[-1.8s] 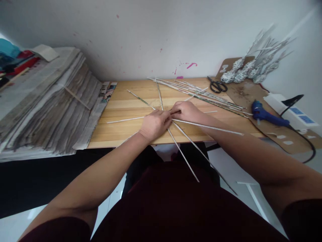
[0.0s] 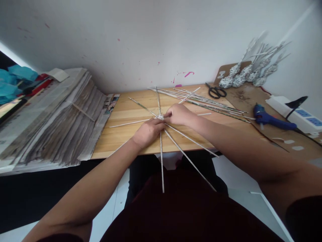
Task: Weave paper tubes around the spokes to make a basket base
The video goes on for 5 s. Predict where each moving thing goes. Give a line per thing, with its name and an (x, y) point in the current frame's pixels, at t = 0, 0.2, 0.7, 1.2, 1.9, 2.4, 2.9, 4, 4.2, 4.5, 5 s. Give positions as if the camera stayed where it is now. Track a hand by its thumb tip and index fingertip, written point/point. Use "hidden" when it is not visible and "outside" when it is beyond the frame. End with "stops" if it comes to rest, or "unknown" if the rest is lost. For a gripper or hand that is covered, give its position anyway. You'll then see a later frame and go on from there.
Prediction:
left hand: (162, 128)/(167, 129) (162, 128)/(166, 128) (160, 126)/(164, 127) (159, 126)/(163, 127) (163, 134)/(159, 135) (109, 118)/(105, 116) (165, 128)/(161, 126) (156, 122)/(159, 120) (155, 122)/(158, 120) (154, 121)/(157, 120) (152, 121)/(154, 121)

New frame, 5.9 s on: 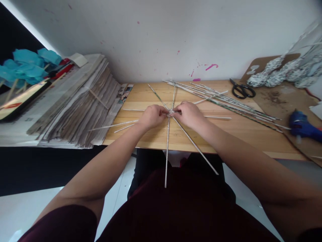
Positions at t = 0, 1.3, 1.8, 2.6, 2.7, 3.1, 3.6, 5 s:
left hand: (166, 115)/(168, 114) (155, 117)/(153, 118) (161, 114)/(157, 113) (165, 119)/(163, 118) (165, 115)/(161, 118) (154, 115)/(156, 115) (159, 109)/(159, 111) (159, 109)/(158, 109)

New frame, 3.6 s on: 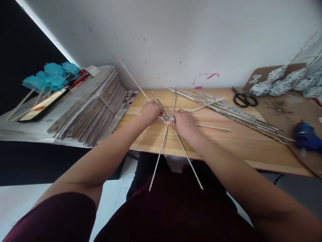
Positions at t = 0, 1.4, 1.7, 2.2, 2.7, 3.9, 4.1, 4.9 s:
left hand: (160, 114)/(160, 116) (160, 115)/(159, 115) (163, 118)/(161, 113) (158, 114)/(155, 113) (159, 122)/(165, 121) (165, 118)/(160, 119) (163, 118)/(160, 118) (162, 117)/(158, 117)

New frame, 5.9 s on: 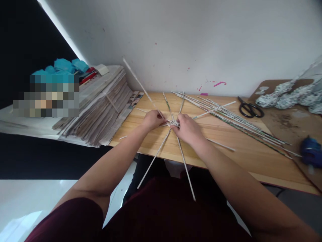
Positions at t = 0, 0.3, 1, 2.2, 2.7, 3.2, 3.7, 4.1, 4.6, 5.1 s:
left hand: (167, 120)/(164, 120) (168, 118)/(167, 118) (173, 116)/(171, 115) (171, 119)/(175, 120) (172, 119)/(174, 114) (171, 119)/(173, 116) (171, 119)/(174, 116) (171, 120)/(175, 117) (171, 124)/(176, 118) (175, 125)/(176, 121)
right hand: (172, 125)/(177, 121) (172, 125)/(176, 121) (173, 125)/(176, 120) (171, 112)/(173, 113) (176, 111)/(172, 110) (175, 112)/(174, 114) (177, 115)/(178, 116) (179, 119)/(181, 120) stops

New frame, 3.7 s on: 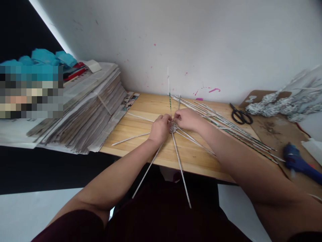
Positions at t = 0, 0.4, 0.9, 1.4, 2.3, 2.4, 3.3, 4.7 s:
left hand: (168, 123)/(171, 121) (168, 125)/(171, 122) (167, 129)/(173, 123) (172, 131)/(173, 126) (178, 132)/(177, 125) (177, 132)/(176, 126) (178, 132)/(177, 124) (176, 130)/(178, 130)
right hand: (174, 120)/(175, 121) (176, 124)/(177, 125) (177, 125)/(178, 126) (177, 124)/(178, 126) (180, 128)/(179, 128) (180, 128)/(180, 129) (181, 132)/(182, 131) (192, 135)/(190, 136)

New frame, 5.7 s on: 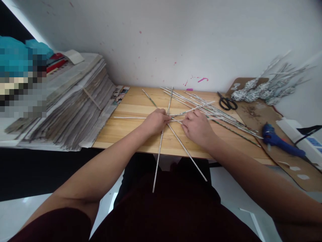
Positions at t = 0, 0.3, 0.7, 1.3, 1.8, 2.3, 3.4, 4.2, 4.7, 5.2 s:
left hand: (169, 121)/(170, 122) (169, 121)/(170, 121) (169, 120)/(171, 119) (169, 120)/(171, 120) (166, 120)/(169, 123) (170, 123)/(169, 123) (165, 128)/(167, 109) (149, 155)/(145, 140) (140, 139)/(152, 132) (150, 132)/(152, 130)
right hand: (183, 124)/(184, 125) (183, 125)/(183, 123) (181, 125)/(183, 125) (178, 130)/(174, 129) (172, 133)/(169, 131) (167, 137)/(168, 141) (165, 124)/(159, 120) stops

